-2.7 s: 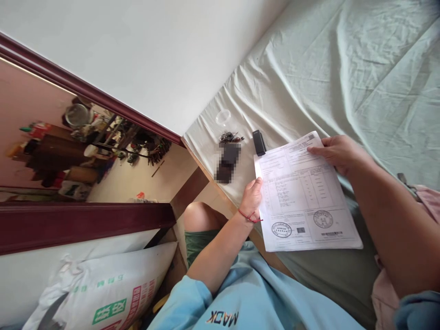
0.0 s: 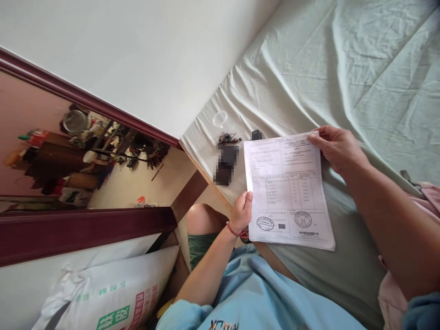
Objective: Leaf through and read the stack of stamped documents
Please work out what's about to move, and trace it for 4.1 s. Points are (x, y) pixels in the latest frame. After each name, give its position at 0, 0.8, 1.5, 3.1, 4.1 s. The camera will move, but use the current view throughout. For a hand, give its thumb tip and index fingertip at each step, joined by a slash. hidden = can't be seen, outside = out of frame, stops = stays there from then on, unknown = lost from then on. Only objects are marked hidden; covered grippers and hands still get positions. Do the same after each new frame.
stack of stamped documents: (287, 190) (282, 202) (282, 200) (283, 192) (281, 191)
left hand: (251, 191)/(253, 202) (250, 193)/(250, 204) (248, 195)/(246, 206) (246, 197)/(247, 203) (248, 196)/(246, 207)
right hand: (306, 138)/(306, 139) (300, 146)/(302, 148) (299, 147)/(297, 150) (305, 144)/(302, 138) (307, 144)/(302, 143)

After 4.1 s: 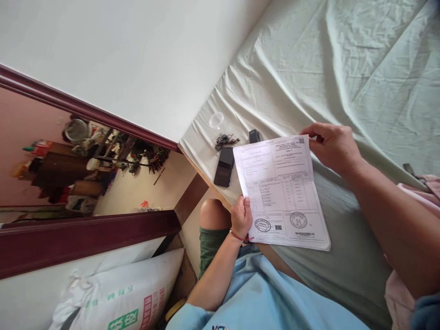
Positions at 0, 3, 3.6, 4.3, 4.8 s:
left hand: (249, 197)/(247, 208) (254, 205)/(251, 198) (251, 201)/(251, 205) (252, 201)/(253, 203) (252, 201)/(251, 198)
right hand: (306, 141)/(300, 140) (297, 203)/(283, 201) (300, 146)/(299, 137) (302, 140)/(303, 139) (303, 147)/(308, 149)

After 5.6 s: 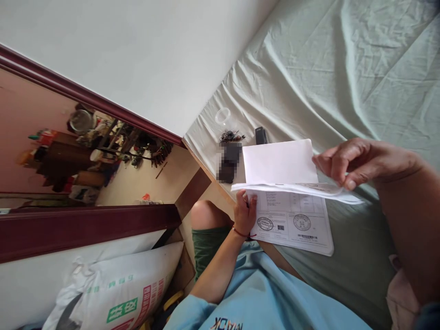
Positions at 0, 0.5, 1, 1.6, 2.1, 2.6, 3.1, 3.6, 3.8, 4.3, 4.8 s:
stack of stamped documents: (288, 194) (288, 193) (289, 197) (287, 195) (289, 197) (293, 197) (296, 198) (304, 198) (309, 202) (316, 198) (316, 202)
left hand: (254, 196)/(249, 196) (256, 196)/(248, 189) (256, 196)/(249, 189) (252, 194)/(252, 203) (249, 193)/(249, 205) stops
right hand: (344, 188)/(345, 191) (327, 113)/(307, 134) (305, 146)/(306, 146) (302, 141)/(303, 143) (304, 143)/(308, 146) (314, 147)/(316, 147) (317, 142)/(320, 145) (336, 143)/(336, 144) (337, 145)/(336, 145) (357, 144)/(348, 137) (346, 140)/(339, 140)

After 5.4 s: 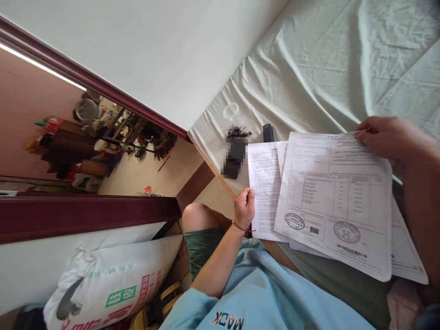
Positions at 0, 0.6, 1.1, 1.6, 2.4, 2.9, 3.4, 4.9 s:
stack of stamped documents: (329, 200) (330, 192) (306, 194) (297, 193) (294, 193) (293, 194) stops
right hand: (357, 140)/(354, 139) (374, 133)/(368, 134) unknown

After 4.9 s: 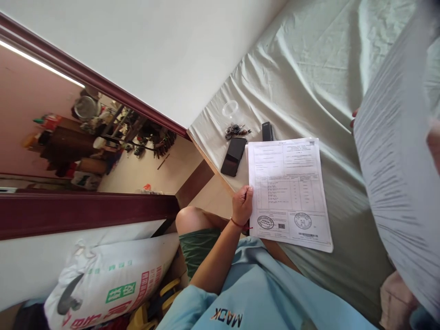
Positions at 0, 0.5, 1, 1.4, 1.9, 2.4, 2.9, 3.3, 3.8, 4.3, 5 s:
stack of stamped documents: (289, 192) (289, 193) (301, 189) (291, 189) (291, 192) (290, 192) (291, 193) (292, 194) (295, 200) (297, 202) (299, 204)
left hand: (253, 186)/(252, 197) (253, 186)/(252, 197) (253, 186)/(253, 198) (252, 187)/(253, 198) (249, 187)/(247, 201) (253, 187)/(253, 198) (254, 188)/(253, 199) (257, 193)/(257, 199) (259, 197)/(260, 203) (262, 200)/(263, 205) (265, 204)/(268, 204)

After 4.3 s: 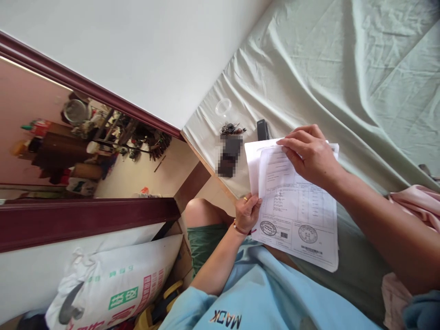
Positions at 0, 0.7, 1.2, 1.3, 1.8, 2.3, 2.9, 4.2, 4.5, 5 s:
stack of stamped documents: (296, 202) (298, 203) (300, 205) (302, 208) (308, 211) (310, 214) (311, 215) (312, 216) (313, 216) (318, 213)
left hand: (260, 200)/(261, 205) (263, 205)/(266, 204) (263, 205)/(267, 204) (264, 206)/(268, 205) (264, 205)/(267, 205) (266, 202)/(268, 207) (267, 203)/(268, 209) (268, 203)/(266, 213) (271, 208)/(269, 215) (275, 213)/(269, 192)
right hand: (285, 147)/(272, 146) (285, 152)/(267, 150) (286, 153)/(273, 155) (287, 153)/(276, 156) (288, 150)/(284, 159) (280, 155)/(276, 160) (281, 153)/(280, 162) (279, 158)/(279, 167) (280, 157)/(278, 166) (281, 151)/(280, 162)

